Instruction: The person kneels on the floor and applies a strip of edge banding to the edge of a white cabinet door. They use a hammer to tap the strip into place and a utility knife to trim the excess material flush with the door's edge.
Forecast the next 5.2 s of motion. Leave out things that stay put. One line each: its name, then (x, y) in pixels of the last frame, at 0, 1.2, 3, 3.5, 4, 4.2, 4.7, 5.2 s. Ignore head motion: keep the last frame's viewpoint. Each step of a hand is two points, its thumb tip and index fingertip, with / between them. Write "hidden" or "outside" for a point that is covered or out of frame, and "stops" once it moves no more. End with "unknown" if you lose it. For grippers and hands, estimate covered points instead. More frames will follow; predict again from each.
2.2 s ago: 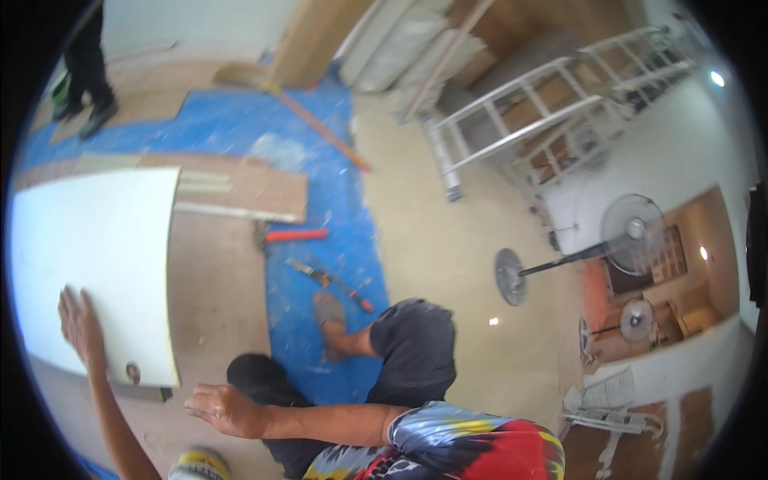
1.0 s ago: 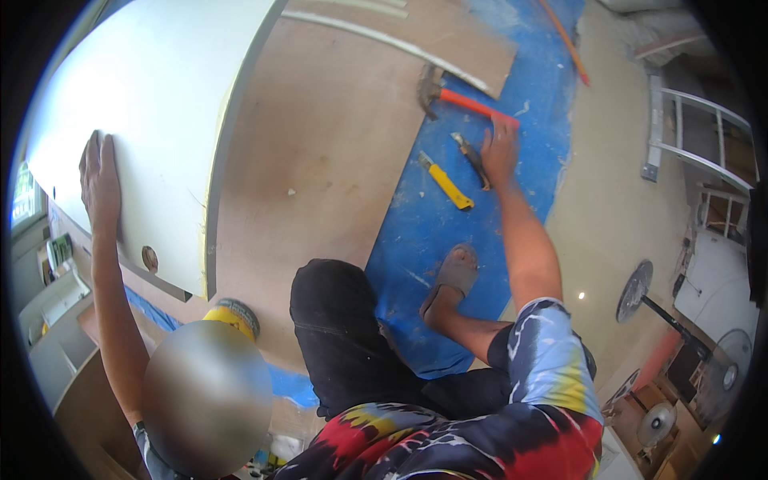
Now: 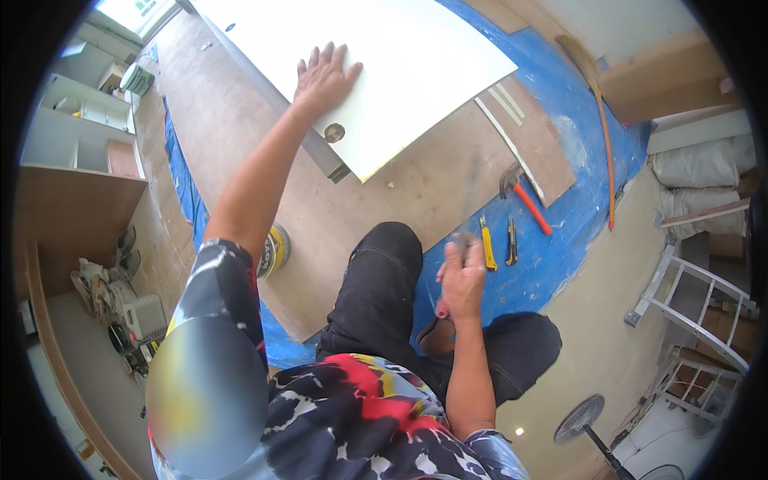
metal file with red handle: (462, 240) (386, 195) (370, 175) (364, 185) (381, 231) (374, 171) (380, 184) (383, 238)
left hand: (359, 62)/(341, 40) (343, 80)/(295, 78) (339, 85)/(304, 78) (341, 84)/(308, 73) (335, 95)/(311, 75) stops
right hand: (452, 245)/(452, 241) (410, 206)/(421, 211) (409, 215)/(421, 217) (405, 203)/(420, 208) (411, 208)/(426, 214) (409, 193)/(424, 199) (411, 196)/(425, 204) (411, 214)/(425, 220)

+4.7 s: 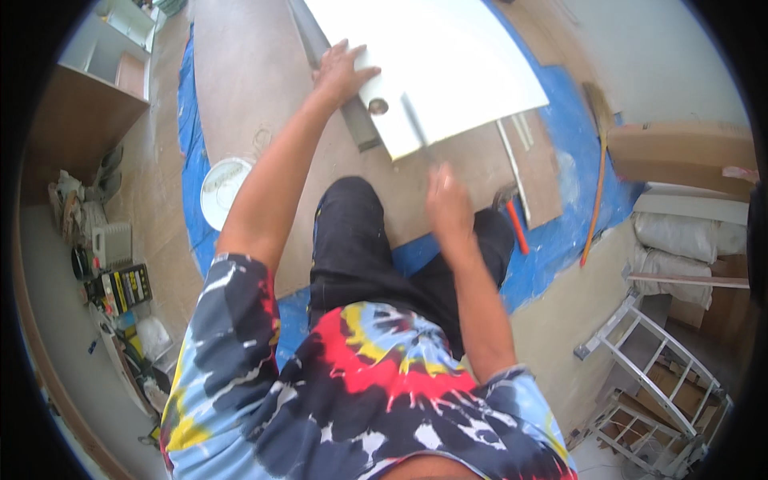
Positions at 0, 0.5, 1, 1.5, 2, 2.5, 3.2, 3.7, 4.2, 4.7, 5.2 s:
metal file with red handle: (432, 164) (417, 213) (432, 167) (449, 146) (503, 170) (480, 229) (481, 232) (469, 212) (484, 133) (479, 144) (449, 195)
left hand: (380, 71)/(362, 46) (378, 70)/(361, 45) (378, 71)/(360, 46) (374, 69)/(364, 51) (417, 138)/(416, 128) (413, 144)/(410, 142) (403, 123)/(400, 134) (404, 210)/(406, 202) (407, 77)/(389, 52) unknown
right hand: (426, 184)/(436, 194) (421, 199)/(431, 208) (430, 181)/(437, 190) (440, 162)/(446, 171) (494, 172)/(483, 181) (477, 224)/(466, 236) (479, 224)/(468, 235) (467, 216)/(458, 223) (468, 160)/(472, 168) (470, 167)/(472, 173) (457, 184)/(462, 190)

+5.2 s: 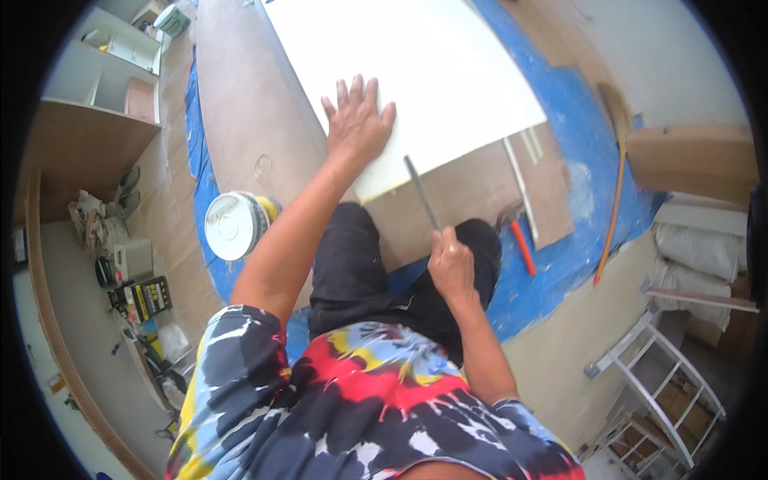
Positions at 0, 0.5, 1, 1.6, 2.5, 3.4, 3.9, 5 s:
metal file with red handle: (437, 226) (461, 182) (479, 157) (443, 207) (513, 241) (514, 139) (478, 196) (513, 140)
left hand: (389, 105)/(370, 79) (391, 103)/(373, 76) (383, 98)/(373, 76) (381, 98)/(374, 78) (443, 168)/(443, 128) (416, 104)/(390, 75) stops
right hand: (444, 214)/(451, 220) (454, 196)/(462, 204) (462, 181)/(469, 188) (446, 208)/(455, 218) (516, 241)/(494, 244) (505, 162)/(504, 171) (484, 181)/(489, 191) (502, 161)/(500, 171)

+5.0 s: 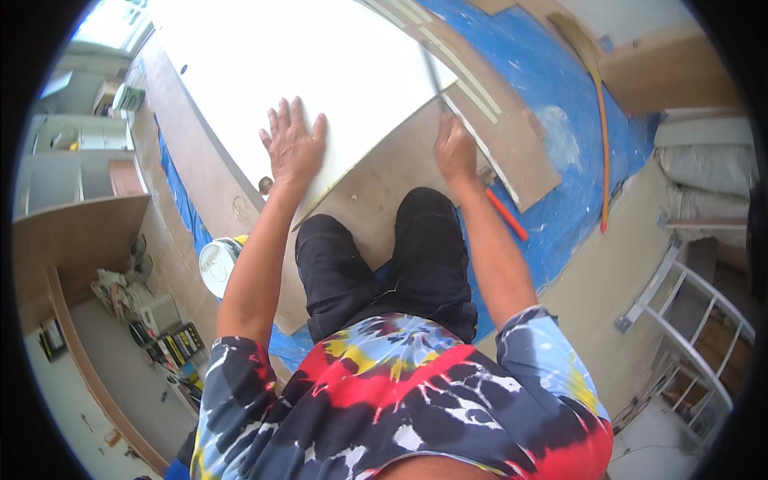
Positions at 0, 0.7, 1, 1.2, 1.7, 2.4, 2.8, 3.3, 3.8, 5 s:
metal file with red handle: (444, 110) (460, 92) (451, 148) (466, 92) (466, 142) (463, 105) (463, 113) (436, 191) (466, 107) (493, 102)
right hand: (437, 137)/(442, 146) (453, 122)/(459, 134) (452, 137)/(462, 146) (464, 112)/(470, 123) (464, 124)/(470, 133) (458, 122)/(466, 131) (455, 134)/(465, 145) (443, 187)/(450, 196) (458, 121)/(465, 135) (480, 98)/(485, 112)

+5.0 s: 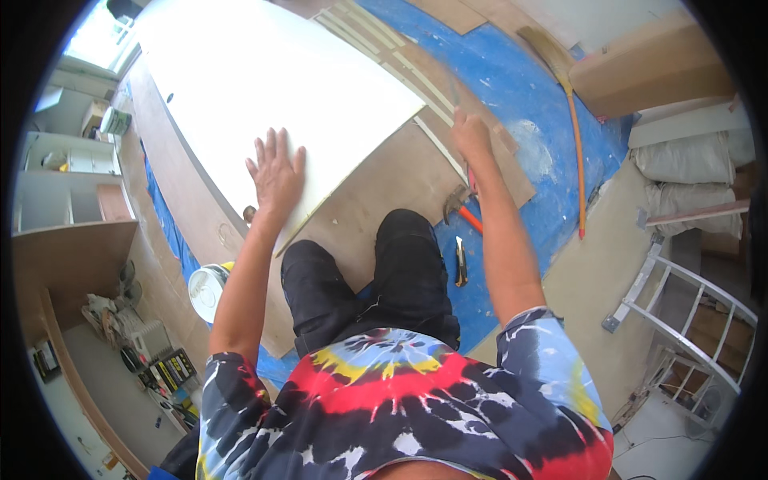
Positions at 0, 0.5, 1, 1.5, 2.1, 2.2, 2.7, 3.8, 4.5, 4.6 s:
metal file with red handle: (462, 124) (437, 102) (462, 188) (462, 217) (407, 215) (400, 193) (380, 202) (439, 262) (442, 285) (442, 285)
yellow utility knife: hidden hidden hidden hidden hidden hidden hidden (430, 268) (471, 271) (465, 258)
left hand: (307, 151)/(281, 131) (392, 140)/(395, 124) (371, 148)/(369, 142) (395, 136)/(395, 130) (247, 203)/(249, 200) (240, 214)/(236, 208) (312, 267)/(297, 238) (296, 281)/(291, 266) (259, 145)/(251, 126) (263, 139)/(254, 120)
right hand: (449, 120)/(456, 133) (421, 101)/(425, 113) (453, 177)/(452, 193) (459, 218)/(448, 229) (408, 216)/(415, 227) (402, 186)/(412, 197) (386, 204)/(398, 212) (435, 258)/(442, 250) (496, 235)/(489, 227) (485, 220)/(480, 213)

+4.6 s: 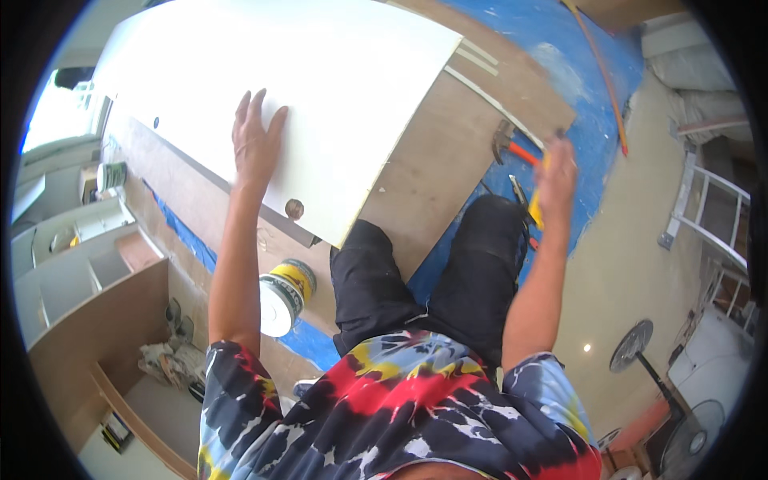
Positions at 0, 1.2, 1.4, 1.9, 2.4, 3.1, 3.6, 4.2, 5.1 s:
yellow utility knife: (540, 192) (459, 104) (464, 92) (477, 63) (470, 89) (458, 134) (487, 54) (458, 120) (391, 263)
left hand: (281, 117)/(262, 101) (294, 90)/(270, 73) (294, 90)/(269, 73) unknown
right hand: (549, 148)/(539, 142) (455, 45)/(462, 50) (400, 148)/(402, 147) (467, 32)/(473, 34) (444, 58)/(452, 53) (463, 94)/(469, 95) (475, 25)/(483, 25) (405, 135)/(408, 131) (362, 215)/(360, 211)

